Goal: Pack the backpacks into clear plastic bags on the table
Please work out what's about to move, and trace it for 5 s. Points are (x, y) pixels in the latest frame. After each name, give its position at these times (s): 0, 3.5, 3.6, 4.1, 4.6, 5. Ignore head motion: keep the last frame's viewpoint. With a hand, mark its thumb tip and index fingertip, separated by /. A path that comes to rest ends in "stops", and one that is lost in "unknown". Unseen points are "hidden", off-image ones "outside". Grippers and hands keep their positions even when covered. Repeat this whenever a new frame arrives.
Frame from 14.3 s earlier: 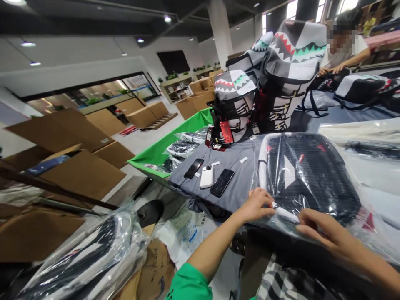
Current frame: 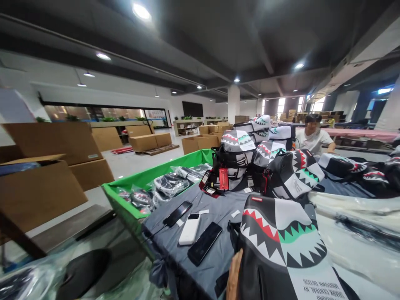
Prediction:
black and white shark-teeth backpack: (284, 254) (299, 257) (302, 261) (298, 267) (296, 254) (285, 249)
left hand: (243, 266)/(243, 250) outside outside outside outside outside

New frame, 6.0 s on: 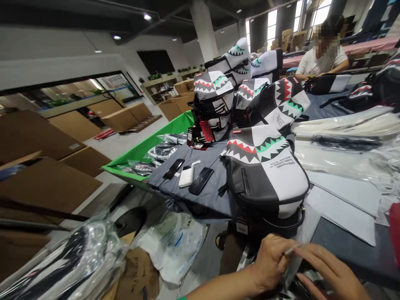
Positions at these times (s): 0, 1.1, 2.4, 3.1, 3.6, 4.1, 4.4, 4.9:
black and white shark-teeth backpack: (266, 175) (265, 171) (262, 173) (265, 173) (266, 172) (259, 156) (258, 147) (255, 156)
translucent white wrapping sheet: (291, 267) (275, 245) (293, 223) (282, 224) (277, 226) (263, 199) (264, 174) (255, 192)
left hand: (297, 249)/(298, 254) (270, 228)/(272, 224) (271, 228)/(281, 226) (271, 230)/(270, 226) (268, 227)/(268, 224) (254, 207)/(251, 191) (246, 165)/(246, 175) (239, 187)/(241, 191)
right hand: (298, 265)/(289, 248) (287, 229)/(272, 221) (306, 215)/(306, 208) (296, 222)/(293, 226) (292, 222)/(295, 225) (286, 192)/(298, 189) (286, 175)/(285, 175) (282, 195)/(275, 197)

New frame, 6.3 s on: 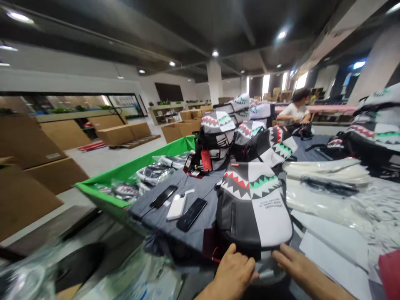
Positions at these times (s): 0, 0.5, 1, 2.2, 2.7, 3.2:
translucent white wrapping sheet: (267, 267) (265, 263) (263, 260) (273, 264) (272, 268) (267, 275)

